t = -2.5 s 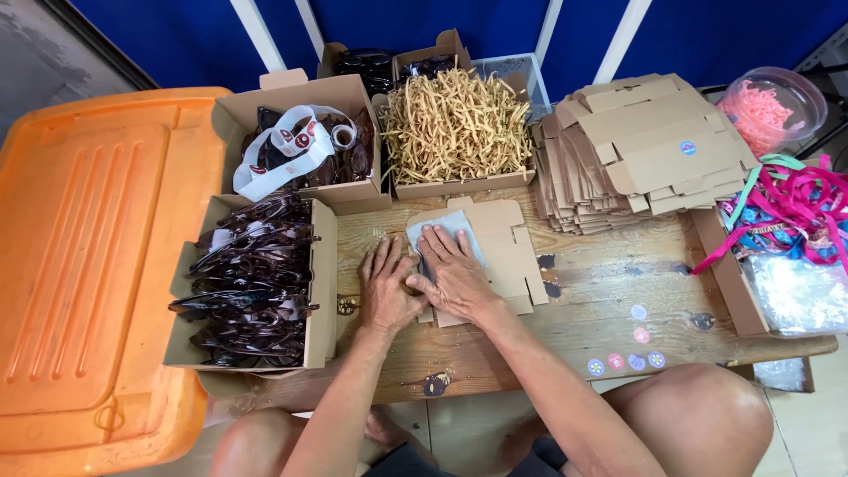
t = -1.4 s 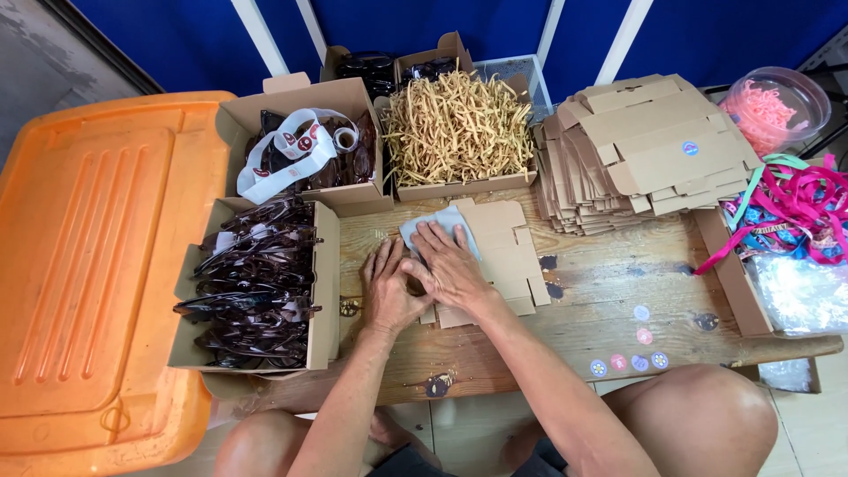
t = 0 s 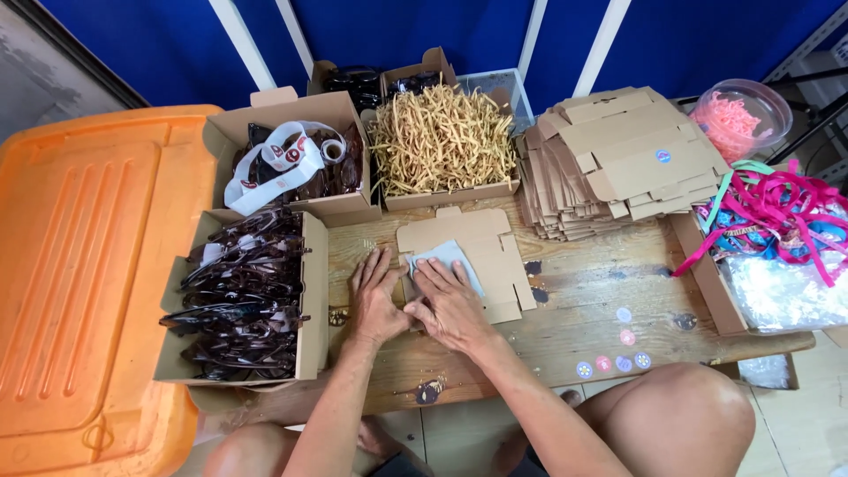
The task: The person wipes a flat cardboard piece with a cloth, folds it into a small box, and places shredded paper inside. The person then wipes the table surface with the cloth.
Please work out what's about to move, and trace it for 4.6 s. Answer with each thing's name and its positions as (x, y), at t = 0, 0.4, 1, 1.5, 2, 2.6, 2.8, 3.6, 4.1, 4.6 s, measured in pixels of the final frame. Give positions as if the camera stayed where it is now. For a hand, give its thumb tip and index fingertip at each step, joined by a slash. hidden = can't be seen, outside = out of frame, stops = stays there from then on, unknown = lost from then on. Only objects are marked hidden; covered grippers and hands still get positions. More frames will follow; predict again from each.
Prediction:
light grey-blue cloth: (443, 274) (498, 272) (512, 274) (445, 265) (423, 245) (471, 231) (462, 237) (502, 254) (437, 254) (433, 263)
left hand: (414, 307)/(407, 268) (431, 303)/(409, 267) (433, 308)/(407, 268) (420, 303)/(408, 268) (425, 302)/(404, 269) (435, 306)/(408, 269) (434, 307)/(409, 269) (436, 306)/(409, 269) (392, 273)/(403, 266) (386, 243)/(410, 238)
right hand: (404, 309)/(415, 272) (461, 287)/(476, 261) (468, 291)/(494, 261) (410, 290)/(419, 258) (386, 272)/(399, 236) (425, 240)/(453, 214) (414, 256)/(441, 223) (450, 268)/(486, 236) (402, 287)/(409, 249) (403, 301)/(399, 266)

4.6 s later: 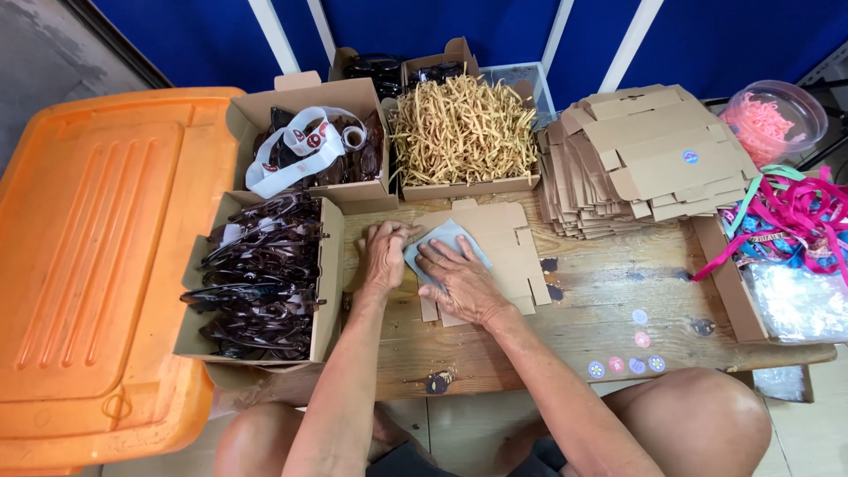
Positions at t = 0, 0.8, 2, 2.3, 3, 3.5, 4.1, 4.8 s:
light grey-blue cloth: (448, 256) (474, 269) (436, 276) (450, 278) (459, 303) (541, 298) (489, 275) (489, 273)
left hand: (401, 233)/(425, 229) (418, 240)/(419, 234) (425, 241)/(420, 236) (425, 240)/(420, 236) (428, 241)/(418, 233) (425, 241)/(420, 234) (421, 241)/(411, 245) (420, 239)/(402, 248)
right hand: (417, 293)/(414, 258) (434, 292)/(451, 259) (388, 317)/(407, 275) (404, 313)/(426, 270) (420, 344)/(434, 295) (495, 313)/(524, 281) (437, 302)/(463, 256) (438, 301)/(463, 257)

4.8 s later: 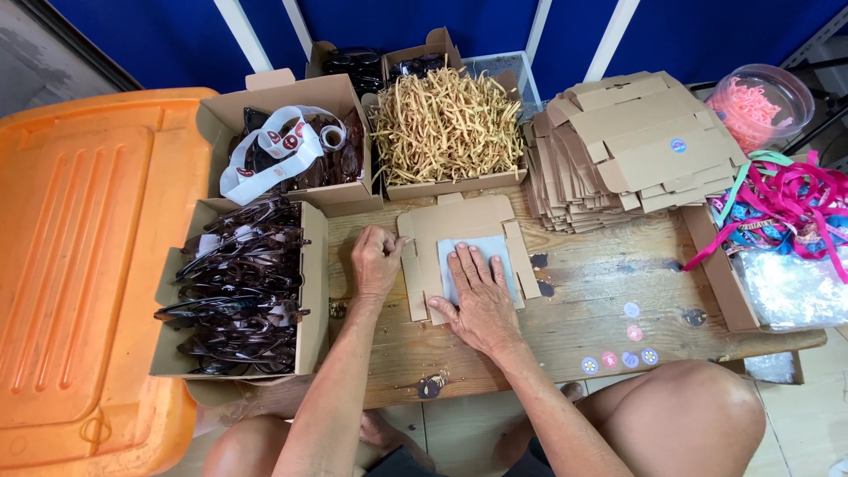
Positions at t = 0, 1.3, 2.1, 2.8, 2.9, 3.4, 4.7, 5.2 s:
light grey-blue cloth: (478, 273) (494, 245) (468, 294) (477, 298) (492, 296) (543, 288) (514, 309) (506, 309)
left hand: (407, 240)/(389, 250) (422, 241)/(412, 228) (432, 248)/(409, 233) stops
right hand: (427, 303)/(452, 257) (437, 257)/(474, 224) (410, 328)/(444, 280) (430, 329)/(454, 288) (446, 323)/(470, 284) (491, 305)/(523, 271) (466, 338)/(492, 295) (447, 337)/(480, 289)

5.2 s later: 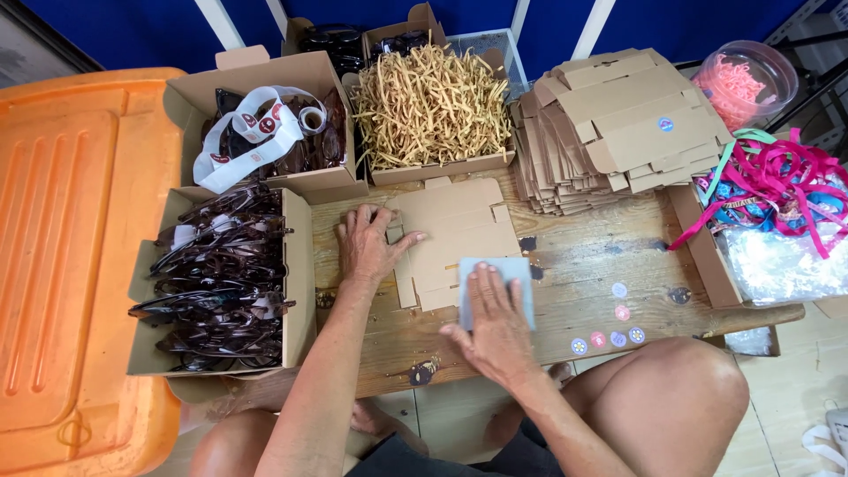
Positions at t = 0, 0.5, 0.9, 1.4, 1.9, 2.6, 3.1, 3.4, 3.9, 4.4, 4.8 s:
light grey-blue cloth: (497, 294) (435, 281) (433, 287) (468, 266) (462, 221) (569, 248) (583, 252) (579, 241) (581, 229) (588, 235) (588, 235)
left hand: (422, 237)/(398, 220) (405, 225)/(397, 221) (404, 223)/(397, 218) (401, 222)/(397, 219) (408, 229)/(398, 220) (418, 230)/(398, 211) (415, 252)/(395, 227) (427, 281)/(401, 244) (429, 282)/(398, 238) (420, 262)/(396, 237) (406, 276)/(430, 260)
right hand: (439, 324)/(471, 275) (389, 339)/(405, 278) (382, 341)/(405, 282) (411, 301)/(442, 250) (410, 247)/(435, 203) (519, 258)/(552, 226) (516, 254)/(526, 240) (553, 252)/(576, 247) (575, 228)/(571, 218) (515, 249)/(513, 234) (518, 253)/(499, 251)

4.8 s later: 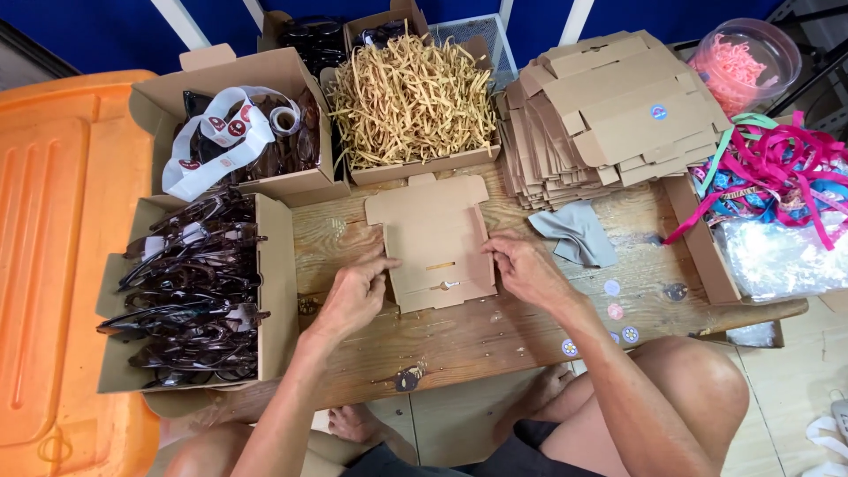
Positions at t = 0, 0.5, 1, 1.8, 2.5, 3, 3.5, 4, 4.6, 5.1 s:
foldable brown cardboard box: (435, 242) (429, 241) (429, 238) (427, 228) (428, 227) (427, 226) (435, 231) (446, 245) stops
left hand: (380, 282)/(405, 264) (395, 275)/(397, 270) (397, 274)/(397, 270) (399, 266)/(396, 273) (405, 267)/(400, 271) (409, 271)/(391, 235) (421, 290)/(413, 279) (432, 291)/(420, 271) (434, 293)/(432, 288) (436, 294)/(430, 290)
right hand: (498, 254)/(478, 253) (478, 263)/(475, 262) (471, 259)/(469, 256) (475, 282)/(476, 259) (467, 255)/(471, 248) (464, 248)/(466, 249) (462, 279)/(464, 274) (464, 287)/(461, 265) (442, 283)/(447, 283) (459, 278)/(470, 279)

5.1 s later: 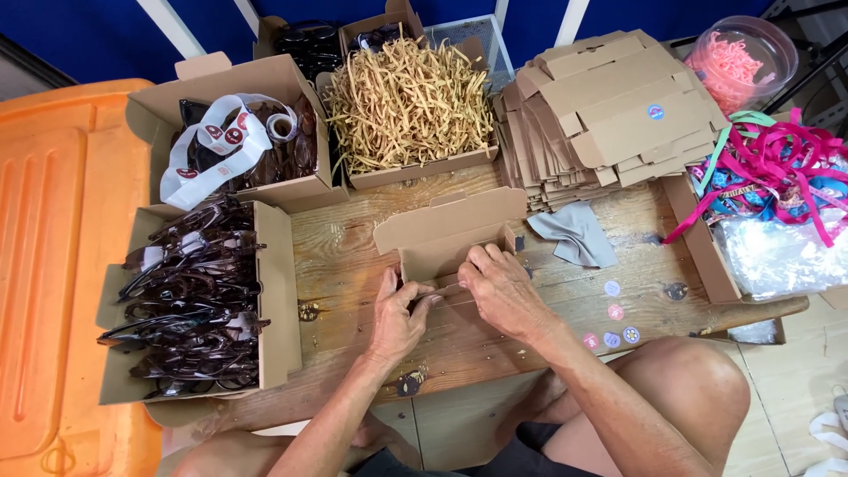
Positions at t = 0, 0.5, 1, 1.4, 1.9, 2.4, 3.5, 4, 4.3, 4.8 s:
foldable brown cardboard box: (453, 246) (441, 235) (431, 231) (428, 231) (433, 231) (438, 239) (428, 236) (434, 231) stops
left hand: (438, 296)/(432, 293) (430, 291)/(424, 286) (433, 293)/(424, 272) (429, 294)/(416, 272) (426, 290)/(422, 278) (427, 292)/(421, 283) (419, 284)/(416, 281) (435, 245)/(400, 205) (422, 149)/(401, 74) (406, 157)/(414, 103)
right hand: (460, 280)/(471, 281) (474, 279)/(484, 281) (455, 274)/(454, 271) (458, 267)/(451, 263) (459, 274)/(453, 272) (452, 283)/(445, 277) (457, 272)/(453, 273) (458, 134)/(471, 125) (429, 107)/(437, 82) (470, 189)/(456, 188)

